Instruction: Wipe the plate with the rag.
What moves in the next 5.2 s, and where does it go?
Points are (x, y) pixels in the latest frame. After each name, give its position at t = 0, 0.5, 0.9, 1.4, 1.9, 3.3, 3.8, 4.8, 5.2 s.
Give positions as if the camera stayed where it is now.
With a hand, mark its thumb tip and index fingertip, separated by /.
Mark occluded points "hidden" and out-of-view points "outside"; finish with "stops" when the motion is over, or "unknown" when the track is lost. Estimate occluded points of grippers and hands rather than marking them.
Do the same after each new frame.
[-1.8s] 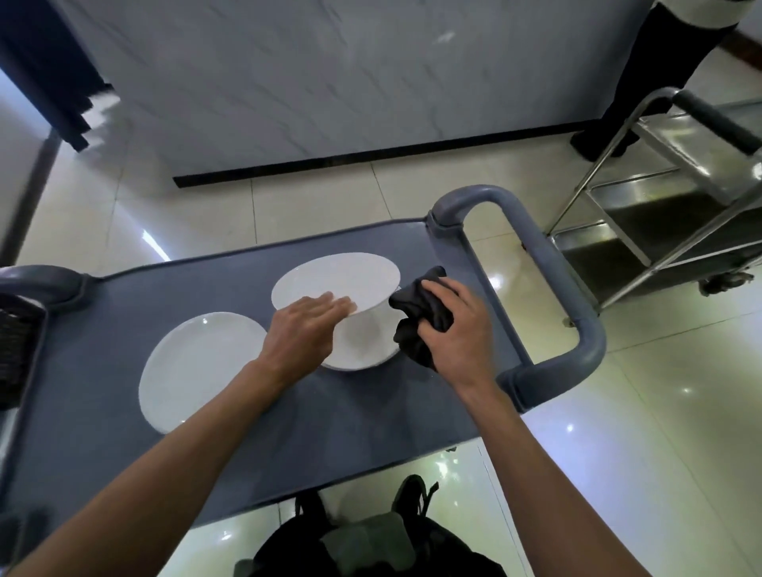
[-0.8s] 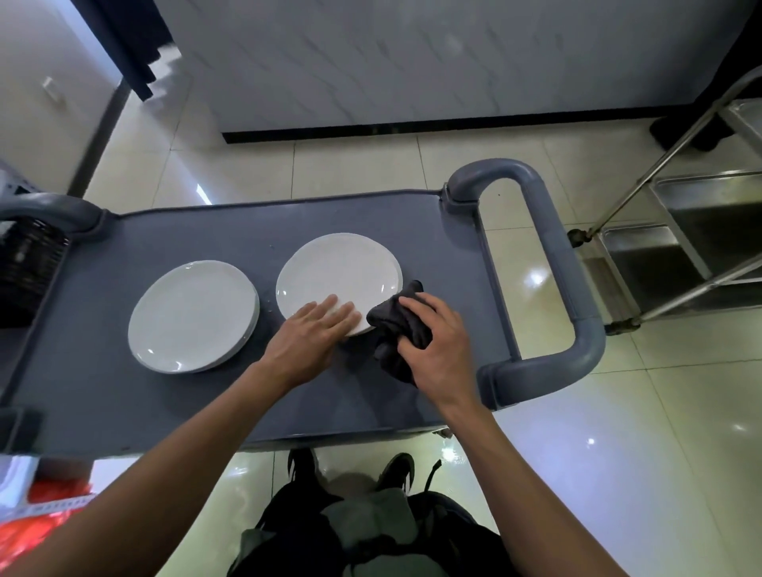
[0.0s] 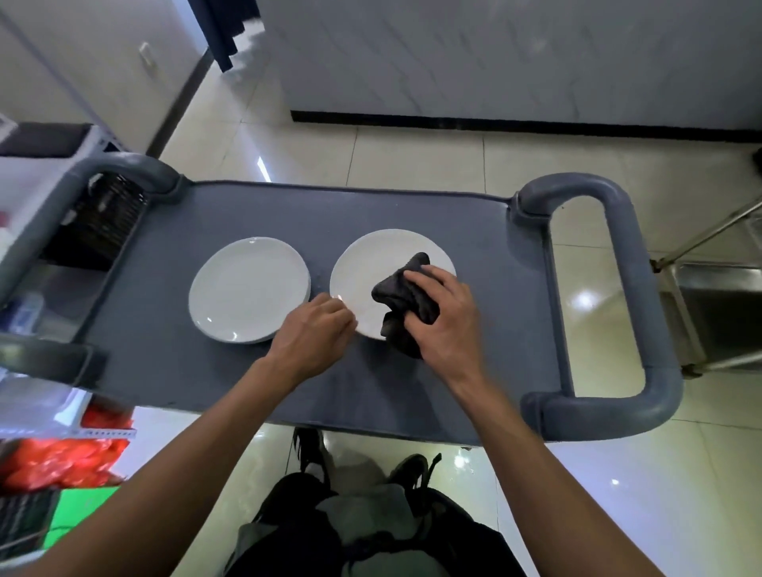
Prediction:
black rag: (405, 302) (272, 278) (205, 268) (230, 281) (226, 275) (219, 273) (214, 235) (317, 242) (351, 244)
white plate: (249, 289) (249, 289) (249, 289) (249, 289) (248, 286) (234, 275) (246, 257) (325, 223) (337, 218)
left hand: (348, 319)/(340, 331) (226, 295)/(230, 296) (192, 290)/(191, 284) (204, 295)/(200, 284) (201, 295)/(203, 283) (197, 302)/(213, 279) (210, 288)/(219, 266) (291, 276)/(295, 251) (299, 271)/(302, 244)
right hand: (409, 315)/(408, 274) (284, 291)/(272, 249) (216, 281)/(207, 239) (237, 292)/(242, 256) (204, 303)/(242, 257) (234, 299)/(224, 263) (236, 249)/(215, 211) (337, 276)/(325, 233) (376, 281)/(362, 236)

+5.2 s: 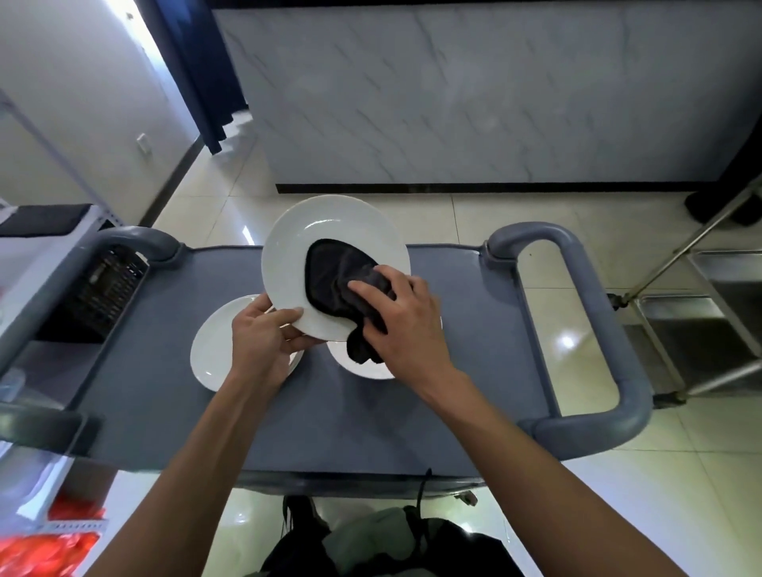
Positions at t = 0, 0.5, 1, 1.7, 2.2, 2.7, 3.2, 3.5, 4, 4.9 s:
black rag: (348, 289) (384, 246) (335, 261) (344, 267) (377, 243) (400, 254) (376, 241) (385, 246) (384, 259) (376, 261)
white plate: (335, 268) (353, 288) (358, 285) (374, 284) (363, 288) (361, 262) (377, 275) (375, 282) (371, 292) (351, 282)
left hand: (301, 317)/(304, 292) (311, 328)/(321, 306) (316, 321)/(327, 294) (328, 320)/(343, 292) (320, 326)/(329, 302) (329, 310)/(332, 287) (339, 307)/(345, 277) (332, 318)/(342, 288) (328, 322)/(336, 294) (327, 277)/(346, 284)
right hand: (371, 320)/(357, 282) (404, 267)/(393, 231) (358, 281)/(339, 251) (374, 296)/(353, 261) (392, 253)/(387, 215) (404, 279)/(410, 240) (389, 263)/(390, 224) (389, 256)/(397, 206) (387, 271)/(399, 207) (394, 259)/(390, 222)

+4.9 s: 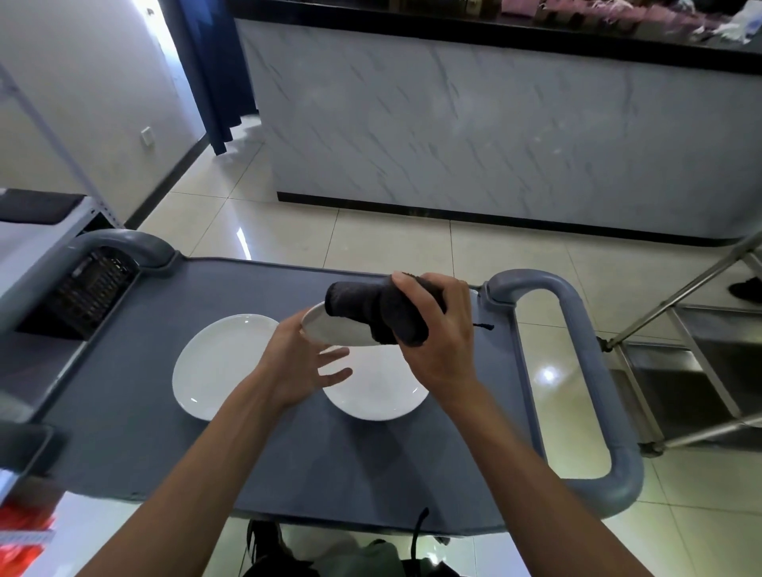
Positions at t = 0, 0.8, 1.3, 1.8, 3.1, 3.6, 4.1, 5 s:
black rag: (383, 308) (384, 344) (380, 343) (364, 336) (396, 320) (398, 326) (338, 340) (403, 308)
white plate: (355, 326) (365, 318) (347, 332) (356, 347) (368, 357) (339, 302) (337, 298) (366, 352)
left hand: (330, 315)/(346, 320) (312, 332)/(326, 327) (311, 335)/(313, 324) (322, 345)/(325, 333) (329, 353)/(331, 341) (305, 319)/(302, 312) (301, 315)/(300, 312) (323, 335)/(332, 325)
right hand: (400, 306)/(403, 272) (405, 342)/(399, 315) (395, 350)/(389, 304) (371, 341)/(374, 303) (399, 309)/(397, 287) (400, 322)/(405, 297) (340, 354)/(336, 323) (405, 302)/(403, 278)

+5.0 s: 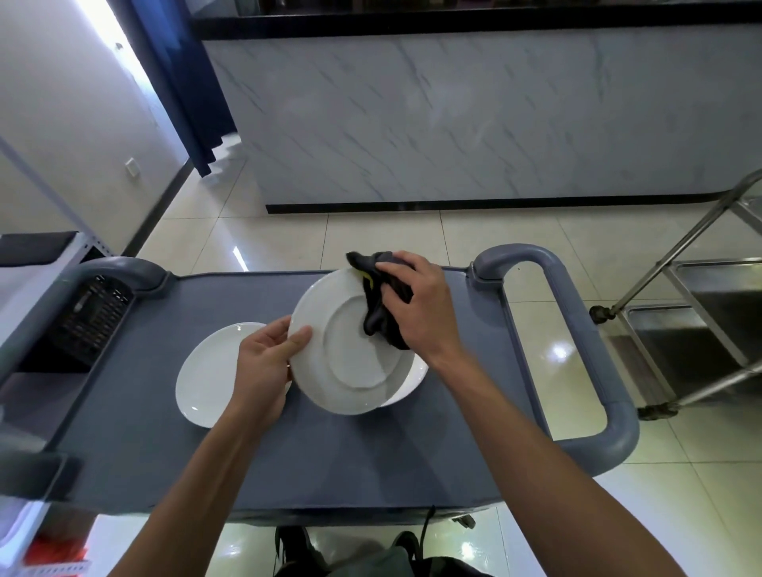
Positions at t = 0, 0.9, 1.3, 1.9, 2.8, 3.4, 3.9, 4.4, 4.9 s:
black rag: (383, 294) (393, 320) (425, 330) (454, 346) (435, 369) (417, 366) (341, 346) (209, 349) (206, 364)
white plate: (352, 340) (347, 339) (342, 311) (378, 321) (371, 350) (367, 359) stops
left hand: (308, 329)/(316, 318) (305, 338)/(312, 326) (307, 310)/(311, 295) (351, 337)/(360, 335) (363, 405)/(379, 391) (372, 404)/(381, 391) (298, 387)/(302, 377) (178, 385)/(175, 376) (188, 384)/(187, 379)
right hand: (384, 288)/(380, 265) (399, 318)/(396, 297) (431, 319)/(428, 302) (461, 334)/(458, 318) (442, 358)/(439, 340) (423, 356)/(419, 337) (347, 338)/(341, 318) (220, 343)/(207, 324) (214, 367)/(206, 348)

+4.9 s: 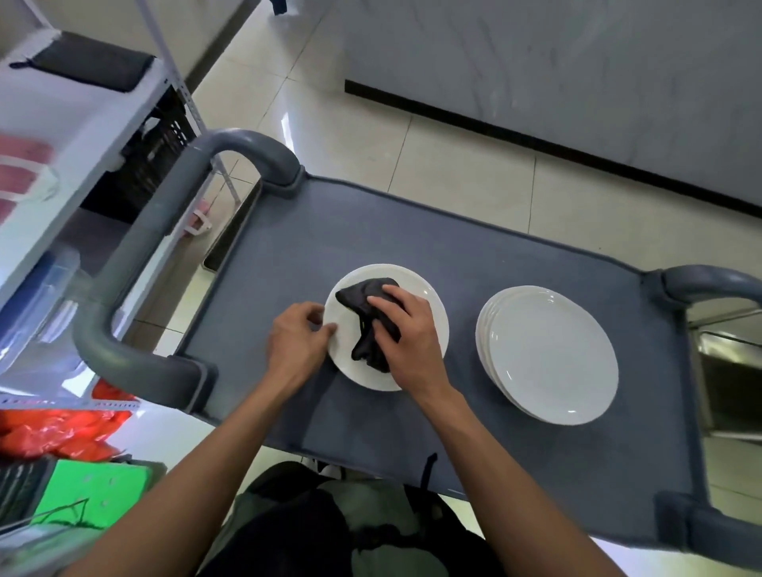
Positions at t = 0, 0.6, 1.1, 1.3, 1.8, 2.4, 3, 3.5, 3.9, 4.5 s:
black rag: (373, 318) (371, 317) (375, 313) (378, 311) (393, 334) (417, 321) (567, 275) (633, 282) (590, 311) (631, 268)
white plate: (386, 326) (386, 326) (391, 325) (392, 322) (394, 328) (426, 297) (527, 293) (624, 343) (623, 339) (599, 320)
left hand: (334, 325)/(330, 316) (335, 319)/(331, 308) (340, 315)/(344, 304) (340, 317)/(347, 299) (348, 329)/(364, 318) (374, 313)/(387, 294) (464, 311)/(479, 285) (562, 348)/(585, 320) (553, 355)/(578, 329) (534, 340)/(544, 298)
right hand: (381, 323)/(376, 298) (367, 344)/(376, 308) (376, 336)/(384, 301) (380, 331)/(387, 298) (398, 361)/(400, 325) (422, 356)/(419, 319) (581, 305)/(589, 265) (644, 302)/(653, 262) (597, 334)/(590, 302) (647, 284)/(645, 246)

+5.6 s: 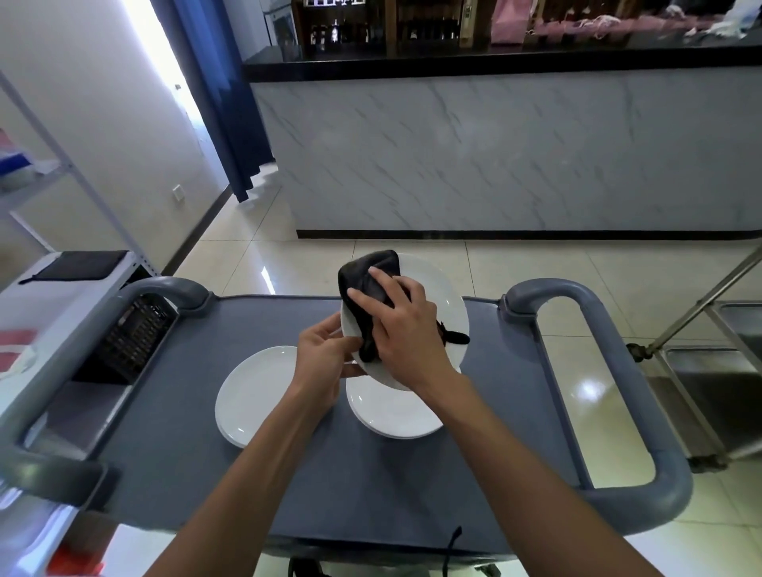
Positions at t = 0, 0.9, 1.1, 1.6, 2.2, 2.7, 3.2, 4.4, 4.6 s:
black rag: (370, 295) (405, 296) (419, 303) (373, 333) (415, 320) (394, 308) (359, 330) (395, 313) (393, 309)
white plate: (405, 322) (384, 333) (381, 327) (382, 322) (364, 332) (398, 360) (388, 362) (349, 316) (348, 311)
left hand: (361, 345)/(371, 310) (340, 359)/(347, 326) (338, 355)/(344, 322) (339, 351)/(350, 324) (322, 354)/(326, 326) (353, 369)/(363, 341) (337, 370)/(350, 343) (310, 318)/(317, 295) (308, 312)/(318, 293)
right hand: (376, 319)/(354, 289) (422, 309)/(404, 281) (432, 322)/(416, 291) (375, 369)/(361, 334) (427, 351)/(412, 321) (406, 318)/(392, 288) (370, 348)/(352, 322) (383, 316)/(409, 275) (385, 313)/(407, 276)

